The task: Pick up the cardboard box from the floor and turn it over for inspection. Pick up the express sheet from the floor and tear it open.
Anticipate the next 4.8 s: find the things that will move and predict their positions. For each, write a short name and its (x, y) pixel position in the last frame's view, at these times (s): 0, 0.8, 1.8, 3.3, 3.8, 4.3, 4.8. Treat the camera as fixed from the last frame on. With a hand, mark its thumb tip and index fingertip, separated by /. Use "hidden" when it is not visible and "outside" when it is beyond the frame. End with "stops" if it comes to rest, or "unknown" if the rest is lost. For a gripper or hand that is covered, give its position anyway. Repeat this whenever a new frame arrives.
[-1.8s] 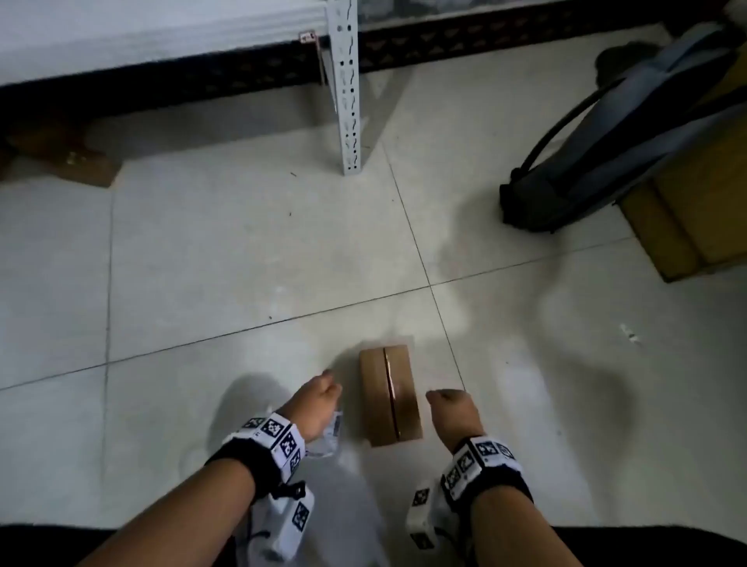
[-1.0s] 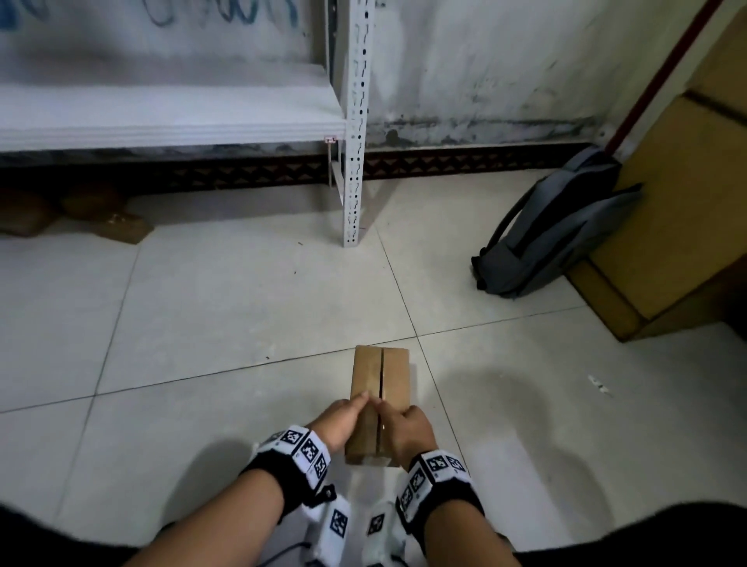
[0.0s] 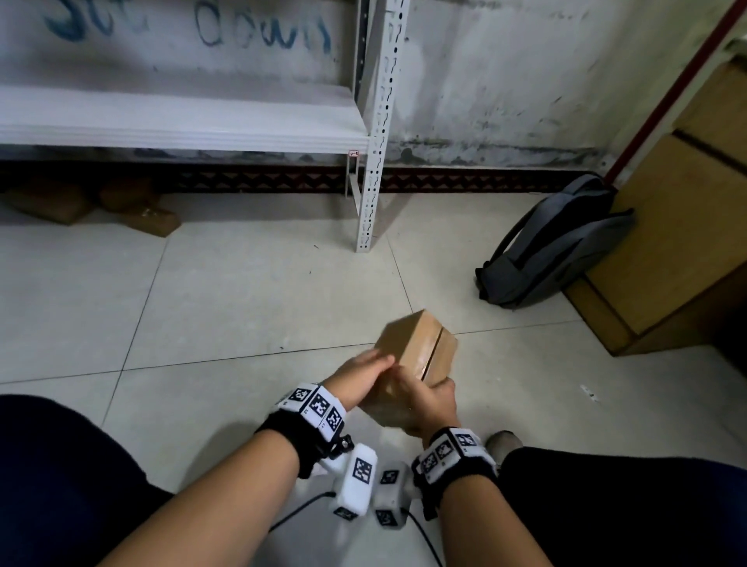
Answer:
small brown cardboard box: (411, 365) (393, 361) (390, 417) (386, 434) stops
white printed express label: hidden hidden hidden (315, 446) (313, 451) (333, 385) (387, 372)
left hand: (397, 347)/(398, 351) (380, 366)/(379, 355) (358, 411)/(361, 405) (291, 446)/(297, 449) (306, 451)/(299, 442) (326, 378)/(320, 377) (373, 347)/(374, 342)
right hand: (392, 365)/(419, 373) (405, 356)/(405, 351) (418, 401)/(415, 392) (317, 442)/(320, 447) (323, 441)/(323, 449) (342, 376)/(342, 376) (400, 344)/(399, 347)

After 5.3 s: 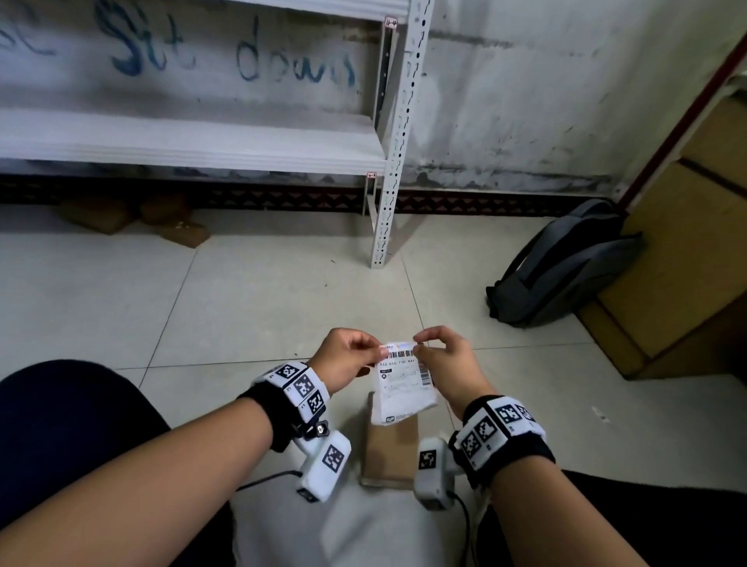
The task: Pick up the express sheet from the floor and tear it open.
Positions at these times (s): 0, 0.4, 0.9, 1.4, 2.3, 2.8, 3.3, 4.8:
white printed express label: (402, 382) (405, 389) (397, 386) (401, 397) (403, 375) (402, 381) (398, 380) (397, 397)
left hand: (387, 353)/(383, 352) (390, 362)/(385, 360) (383, 356)/(377, 355) (394, 357)/(386, 357) (387, 339)/(382, 335) (389, 345)/(382, 342) (389, 344)/(383, 339) (393, 374)/(389, 352)
right hand: (419, 353)/(415, 345) (422, 365)/(417, 359) (436, 348)/(423, 360) (437, 362)/(434, 370) (412, 368)/(401, 344) (409, 367)/(400, 356) (407, 380)/(398, 371) (396, 382)/(384, 374)

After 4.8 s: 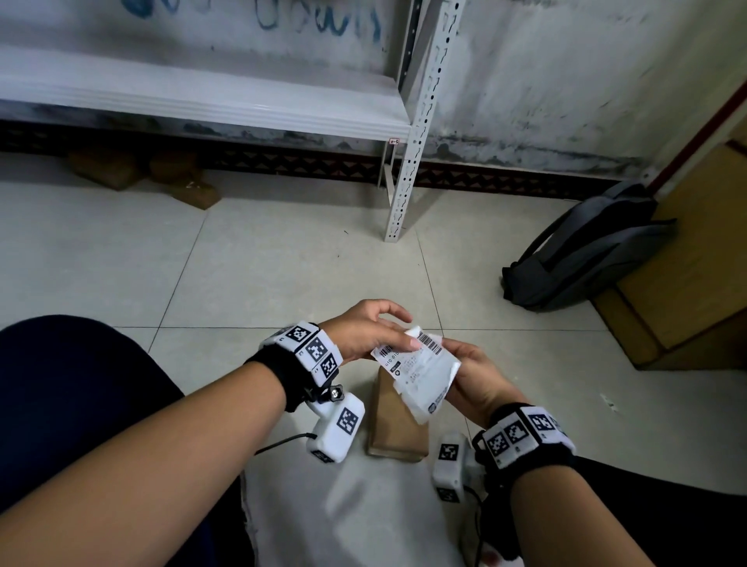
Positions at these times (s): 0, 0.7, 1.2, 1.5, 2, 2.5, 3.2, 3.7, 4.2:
white printed express label: (419, 371) (399, 374) (406, 362) (409, 346) (420, 346) (403, 356) (396, 357) (390, 328) (389, 297)
white label backing paper: hidden hidden hidden hidden hidden (407, 403) (412, 403) (408, 373) (408, 356)
left hand: (417, 347)/(412, 324) (421, 339)/(419, 335) (421, 320)/(418, 316) (417, 304)/(416, 298) (407, 343)/(422, 310) (396, 347)/(419, 319) (394, 342)/(411, 319) (393, 288)/(392, 288) (381, 261)/(380, 260)
right hand: (419, 355)/(408, 347) (413, 361)/(404, 369) (413, 376)/(400, 367) (411, 374)/(400, 366) (396, 352)/(390, 335) (391, 379)/(380, 367) (398, 396)/(386, 386) (395, 371)/(385, 361) (395, 363)/(386, 348)

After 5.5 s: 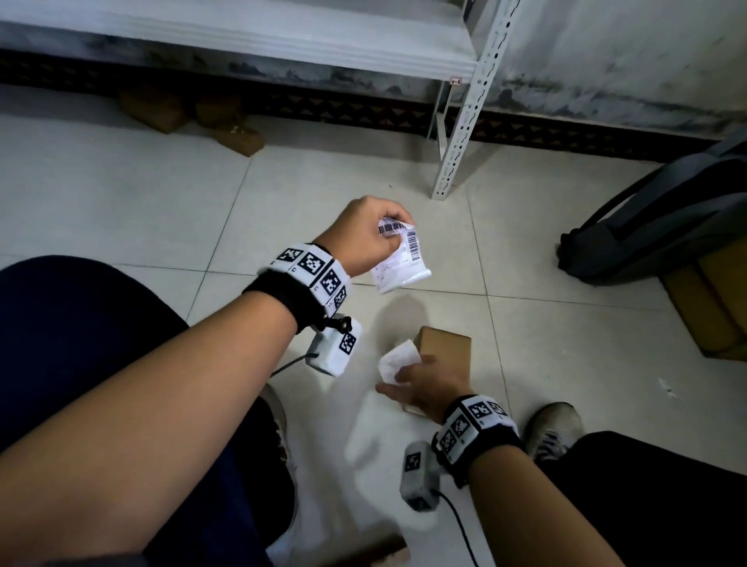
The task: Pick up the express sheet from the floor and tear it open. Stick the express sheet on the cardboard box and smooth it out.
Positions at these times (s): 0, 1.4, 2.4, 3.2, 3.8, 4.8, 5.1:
white printed express label: (399, 257) (455, 349) (454, 381) (444, 368) (432, 368) stops
left hand: (396, 235)/(410, 227) (455, 342)/(469, 323) (442, 355)/(445, 343) (435, 343)/(436, 333) (425, 340)/(427, 332) stops
right hand: (399, 361)/(397, 364) (473, 352)/(476, 345) (458, 395)/(465, 360) (446, 381)/(451, 350) (430, 375)/(444, 352) (433, 375)/(444, 358) (439, 367)/(450, 354)

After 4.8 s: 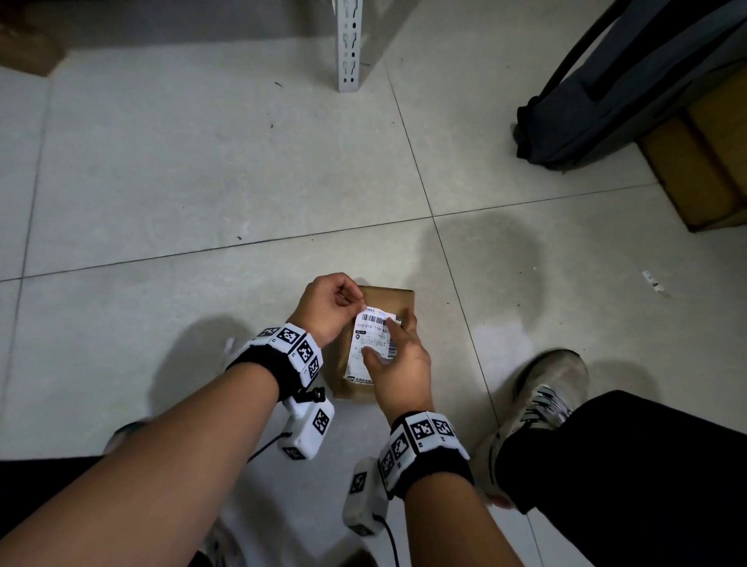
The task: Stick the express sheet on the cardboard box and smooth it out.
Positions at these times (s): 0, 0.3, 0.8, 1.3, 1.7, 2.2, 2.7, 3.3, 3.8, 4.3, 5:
small brown cardboard box: (376, 341) (376, 341) (376, 341) (376, 341) (376, 341) (376, 341) (376, 341) (376, 341) (373, 346) (374, 324) (345, 321)
white printed express label: (372, 344) (373, 341) (376, 341) (376, 347) (378, 355) (378, 358) (377, 357) (376, 357) (372, 356) (372, 331) (340, 325)
left hand: (363, 307)/(360, 300) (360, 303)/(359, 293) (357, 305)/(357, 298) (361, 318)/(367, 302) (363, 377)/(368, 319) (356, 399)/(369, 315) (348, 396)/(366, 313) (348, 393)/(366, 305) (357, 367)/(346, 274) (344, 327)/(353, 337) (305, 332)/(303, 337)
right hand: (371, 354)/(383, 324) (377, 342)/(390, 317) (380, 345)/(392, 315) (371, 375)/(394, 315) (386, 395)/(401, 324) (391, 403)/(402, 327) (395, 403)/(403, 320) (396, 401)/(405, 321) (393, 387)/(442, 325) (409, 336)/(386, 335) (369, 327)/(367, 325)

